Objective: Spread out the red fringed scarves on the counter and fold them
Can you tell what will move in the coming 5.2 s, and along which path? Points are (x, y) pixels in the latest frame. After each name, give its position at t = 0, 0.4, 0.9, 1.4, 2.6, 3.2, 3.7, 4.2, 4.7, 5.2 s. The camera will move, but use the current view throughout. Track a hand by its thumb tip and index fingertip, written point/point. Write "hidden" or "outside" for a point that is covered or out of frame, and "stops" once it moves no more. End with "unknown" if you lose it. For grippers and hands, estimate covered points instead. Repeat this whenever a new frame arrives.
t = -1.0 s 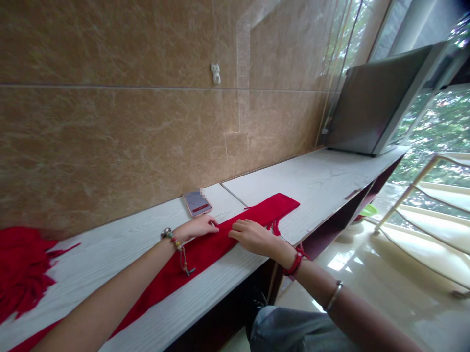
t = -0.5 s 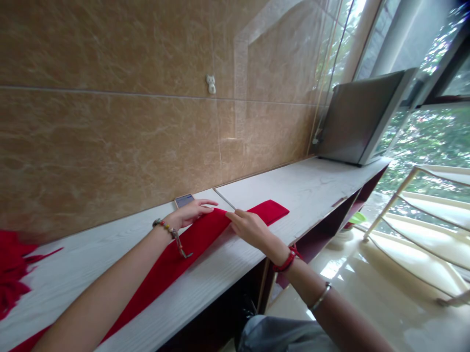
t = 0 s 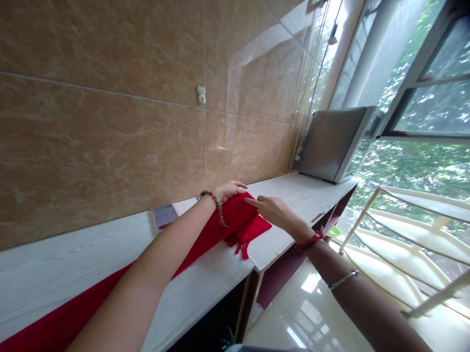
long red fringed scarf: (217, 227) (221, 245) (219, 225) (216, 246) (212, 253) (194, 254) (182, 261) (179, 258) (160, 268) (163, 271)
left hand: (246, 194)/(248, 191) (240, 217)/(237, 217) (234, 206)/(234, 205) (235, 225)/(232, 224) (241, 224)/(242, 214) (251, 240)/(253, 225) (249, 229)/(248, 220) (248, 241)/(246, 227) (236, 238)/(241, 237) (231, 238)/(240, 235)
right hand: (258, 206)/(245, 202) (263, 222)/(252, 216) (271, 204)/(259, 196) (271, 219)/(260, 212) (269, 221)/(257, 214) (269, 220)/(258, 214) (265, 210)/(253, 203) (249, 219)/(244, 215) (262, 226)/(252, 226) (257, 227)/(252, 228)

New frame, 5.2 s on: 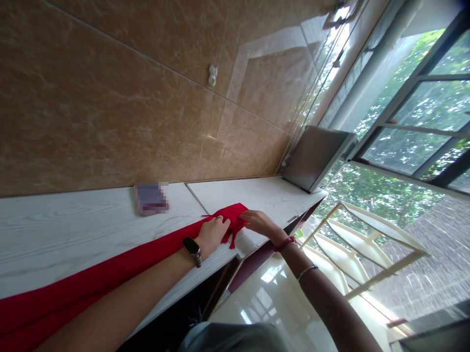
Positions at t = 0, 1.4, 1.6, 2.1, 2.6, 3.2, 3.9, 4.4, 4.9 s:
long red fringed scarf: (167, 247) (167, 245) (168, 247) (168, 247) (168, 247) (112, 291) outside outside (14, 311)
left hand: (219, 227)/(226, 225) (234, 228)/(234, 217) (232, 230)/(232, 216) (215, 241)/(217, 218) (157, 269)/(165, 240) (29, 330)/(57, 315) unknown
right hand: (243, 220)/(237, 220) (239, 213)/(232, 206) (236, 217)/(230, 211) (239, 209)/(235, 201) (183, 250)/(175, 241) (198, 254)/(187, 254) (116, 311)/(87, 308) (137, 266)/(120, 265) (161, 257)/(149, 256)

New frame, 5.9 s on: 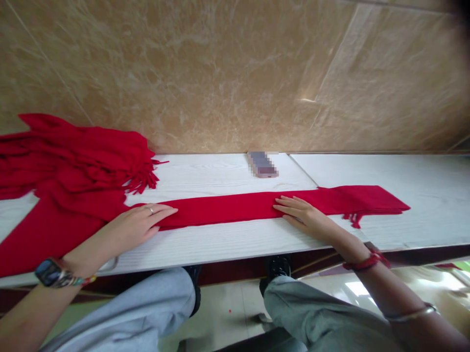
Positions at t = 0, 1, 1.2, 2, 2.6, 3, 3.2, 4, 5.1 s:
long red fringed scarf: (224, 208) (261, 204) stops
left hand: (155, 221)/(173, 210) (211, 236)/(222, 218) (209, 234)/(220, 218) (217, 220)/(224, 206) (232, 219)/(242, 206) (230, 220)/(237, 205) (219, 214)/(224, 199) (186, 225)/(196, 208) (150, 221)/(190, 210)
right hand: (285, 216)/(271, 207) (254, 232)/(243, 212) (255, 230)/(247, 208) (308, 205)/(306, 192) (296, 204)/(289, 191) (298, 201)/(295, 188) (252, 215)/(246, 198) (215, 219)/(211, 207) (240, 216)/(216, 214)

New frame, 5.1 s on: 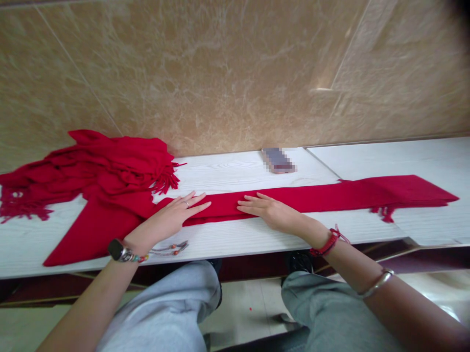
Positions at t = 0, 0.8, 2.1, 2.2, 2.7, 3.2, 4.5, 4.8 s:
long red fringed scarf: (224, 206) (224, 206) (224, 206) (224, 206) (224, 206) (288, 195) (290, 196) (302, 185)
left hand: (176, 217)/(210, 207) (227, 209)/(231, 196) (258, 208)/(260, 195) (258, 208)/(260, 195) (261, 204)/(265, 192) (280, 190)/(279, 190) (278, 191)/(271, 190) (287, 177)/(281, 180)
right hand: (260, 211)/(236, 210) (238, 214)/(233, 197) (315, 197)/(307, 184) (324, 194)/(316, 183) (296, 214)/(289, 211) (296, 213)/(289, 209) (294, 204)/(296, 209) (306, 193)/(302, 199)

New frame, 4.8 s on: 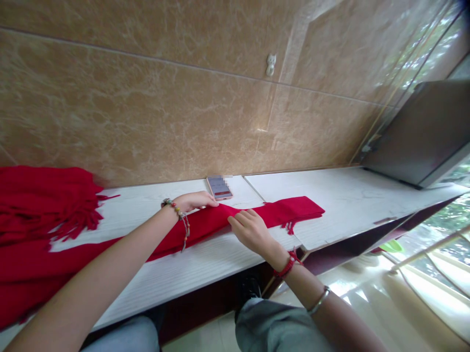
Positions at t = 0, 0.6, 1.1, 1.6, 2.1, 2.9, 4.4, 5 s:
long red fringed scarf: (211, 221) (269, 190) (280, 207) (275, 207) (273, 213) (273, 210) (256, 206) (257, 210)
left hand: (221, 208)/(217, 210) (288, 161)/(291, 165) (305, 186)/(305, 179) (299, 184)/(300, 177) (294, 188)/(289, 186) (289, 198)/(287, 188) (285, 221)/(300, 208) (284, 215)/(301, 209)
right hand: (233, 222)/(232, 227) (314, 172)/(304, 173) (323, 198)/(315, 196) (318, 198)/(313, 194) (322, 204)/(309, 193) (323, 204)/(310, 194) (324, 207)/(310, 196) (297, 202)/(292, 198)

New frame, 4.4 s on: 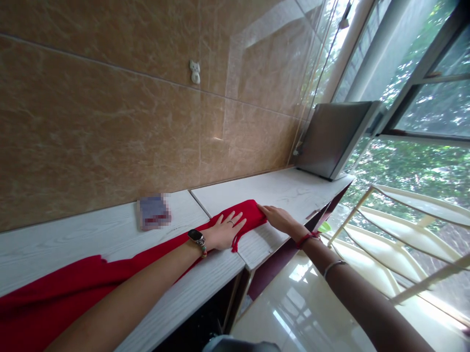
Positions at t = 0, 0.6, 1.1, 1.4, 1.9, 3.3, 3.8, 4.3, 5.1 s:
long red fringed scarf: (173, 246) (169, 255) (169, 255) (169, 255) (52, 325) outside outside hidden outside
left hand: (232, 240)/(246, 221) (231, 234)/(247, 222) (226, 240)/(228, 218) (165, 280)/(171, 242) outside/(53, 283) unknown
right hand: (268, 215)/(256, 205) (246, 213)/(241, 210) (246, 212)/(241, 206) (222, 208)/(219, 199) (148, 281)/(144, 259) (165, 268)/(151, 264) (166, 269)/(153, 266) (169, 263)/(151, 263) (167, 257)/(163, 257)

